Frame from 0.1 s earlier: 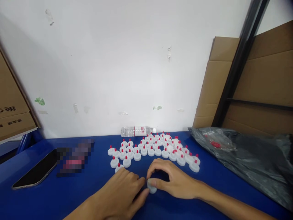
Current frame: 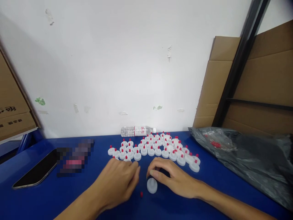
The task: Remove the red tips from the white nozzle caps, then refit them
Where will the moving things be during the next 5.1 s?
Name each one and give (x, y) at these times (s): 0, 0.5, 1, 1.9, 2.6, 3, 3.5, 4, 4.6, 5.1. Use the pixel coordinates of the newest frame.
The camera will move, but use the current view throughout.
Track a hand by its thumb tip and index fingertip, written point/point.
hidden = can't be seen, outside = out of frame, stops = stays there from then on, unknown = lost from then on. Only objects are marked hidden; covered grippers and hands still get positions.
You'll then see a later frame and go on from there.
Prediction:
white nozzle cap: (123, 171) (137, 173) (154, 176) (157, 165) (155, 173) stops
white nozzle cap: (127, 160) (127, 160) (127, 160) (127, 160) (127, 160) (131, 155) (142, 157) (155, 172) (153, 165) (179, 129)
small red tip: (121, 166) (132, 170) (144, 175) (141, 175) (142, 177) stops
small red tip: (126, 157) (126, 157) (126, 157) (126, 157) (126, 157) (130, 160) (137, 164) (146, 170) hidden hidden
left hand: (136, 170)/(132, 179) (121, 160)/(119, 170) (145, 174)/(145, 179) (141, 178)/(146, 181) (140, 177)/(144, 179) (129, 157)/(131, 152) (138, 162)/(141, 159) (145, 172)/(148, 169) (151, 163)/(142, 181) (145, 159)/(145, 171)
right hand: (151, 173)/(149, 178) (157, 160)/(151, 171) (148, 187)/(145, 174) (154, 169)/(155, 168) (151, 168)/(154, 170) (152, 166)/(154, 172) (156, 164)/(152, 155) (152, 181)/(150, 165) (158, 169)/(147, 166) (179, 131)/(178, 124)

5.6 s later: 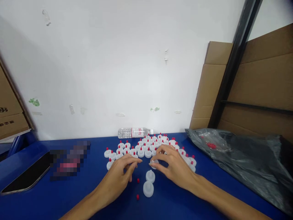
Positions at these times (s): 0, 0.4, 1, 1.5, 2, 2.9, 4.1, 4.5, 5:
white nozzle cap: (110, 165) (110, 165) (112, 161) (113, 158) (148, 175) (162, 153) (157, 160) stops
small red tip: (110, 159) (110, 159) hidden hidden (140, 177) (135, 172) (139, 187) stops
left hand: (138, 162)/(143, 163) (137, 168)/(143, 171) (135, 165)/(139, 162) (113, 155)/(106, 162) (143, 177)/(142, 180) (136, 174)/(138, 180) (138, 187)/(142, 194) (138, 188)/(142, 197) (137, 185)/(144, 190)
right hand: (151, 165)/(151, 163) (151, 164)/(152, 165) (156, 154)/(159, 163) (160, 149)/(162, 160) (147, 201)/(145, 166) (159, 153)/(159, 153) (157, 154)/(157, 157) (162, 147)/(166, 157) (162, 146)/(168, 158)

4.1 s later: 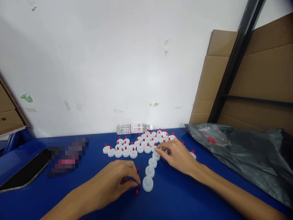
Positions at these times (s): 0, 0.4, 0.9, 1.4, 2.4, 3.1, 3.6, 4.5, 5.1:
white nozzle cap: hidden (161, 150) (161, 150) (162, 150) (150, 176) (163, 164) (162, 177) stops
white nozzle cap: hidden hidden hidden hidden (170, 152) hidden hidden (170, 153) (161, 147)
small red tip: hidden hidden hidden hidden (140, 174) (131, 159) hidden hidden (133, 167)
small red tip: hidden hidden hidden hidden (171, 148) hidden hidden hidden (161, 146)
left hand: (137, 183)/(141, 190) (137, 184)/(141, 192) (136, 181)/(143, 186) (130, 160)/(136, 158) (140, 175)/(142, 177) (130, 159)/(136, 160) (131, 165)/(136, 168) (131, 166)/(137, 168) (130, 169)/(137, 161)
right hand: (157, 149)/(157, 153) (161, 142)/(166, 153) (162, 141)/(168, 153) (163, 148)/(163, 147) (147, 184)/(144, 170) (161, 163)/(163, 163) (160, 169)/(161, 170) (169, 156)/(168, 151) (161, 152)/(160, 145)

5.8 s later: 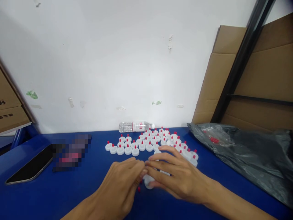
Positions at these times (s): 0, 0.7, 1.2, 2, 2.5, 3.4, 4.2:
white nozzle cap: (149, 175) (166, 155) (165, 163) stops
white nozzle cap: hidden hidden hidden (180, 157) (170, 145) (151, 174) (177, 170)
small red tip: (148, 158) (133, 172) stops
small red tip: hidden hidden hidden (181, 151) (172, 138) hidden (133, 174)
left hand: (141, 172)/(139, 187) (132, 170)/(135, 177) (132, 172)/(139, 174) (133, 162)/(136, 166) (133, 161)/(138, 162) (144, 174)/(140, 189) (135, 179)/(138, 182)
right hand: (153, 179)/(148, 170) (164, 153)/(167, 155) (165, 146)/(167, 149) (183, 151)/(182, 154) (171, 142)/(172, 144) (153, 184)/(149, 175) (176, 168)/(180, 169)

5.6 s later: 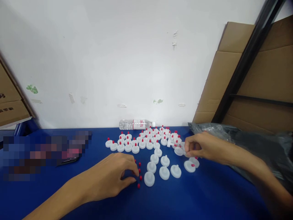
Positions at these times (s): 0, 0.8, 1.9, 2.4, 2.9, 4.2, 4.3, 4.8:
white nozzle cap: (190, 166) (170, 145) (150, 175) (173, 143) (175, 158) (174, 161) stops
white nozzle cap: (179, 150) (179, 150) (179, 150) hidden hidden (181, 149) (177, 145) (152, 182)
small red tip: (193, 165) (173, 149) hidden hidden hidden hidden hidden hidden
left hand: (133, 180)/(141, 182) (135, 163)/(135, 170) (144, 167)/(139, 185) (129, 153)/(127, 157) unknown
right hand: (186, 155)/(190, 156) (172, 149)/(168, 150) (154, 175)/(148, 169) (171, 142)/(171, 141) (177, 155)/(178, 159) (184, 145)/(183, 147) (182, 144)/(180, 145) (159, 177)/(150, 176)

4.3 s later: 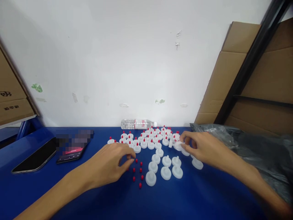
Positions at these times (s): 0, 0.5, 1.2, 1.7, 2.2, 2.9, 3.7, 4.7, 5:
white nozzle cap: (179, 145) (154, 181) (154, 178) (175, 144) (170, 152) stops
white nozzle cap: (197, 164) (197, 164) (197, 164) hidden hidden (198, 163) (191, 157) (161, 183) (160, 182)
small red tip: (200, 159) (200, 159) (200, 159) hidden hidden hidden (195, 153) (150, 182) hidden
left hand: (132, 160)/(136, 161) (147, 173)/(144, 178) (145, 172)/(141, 185) (130, 146)/(128, 154) (128, 157)/(130, 160) (129, 159)/(133, 159) (130, 149)/(133, 152) (153, 194)/(150, 189) (149, 184)/(149, 192)
right hand: (184, 145)/(183, 145) (162, 177)/(153, 175) (156, 184)/(151, 174) (172, 142)/(171, 141) (171, 144)/(172, 150) (201, 159)/(201, 157) (192, 158)/(194, 157) (158, 209)/(156, 179) (154, 198)/(155, 179)

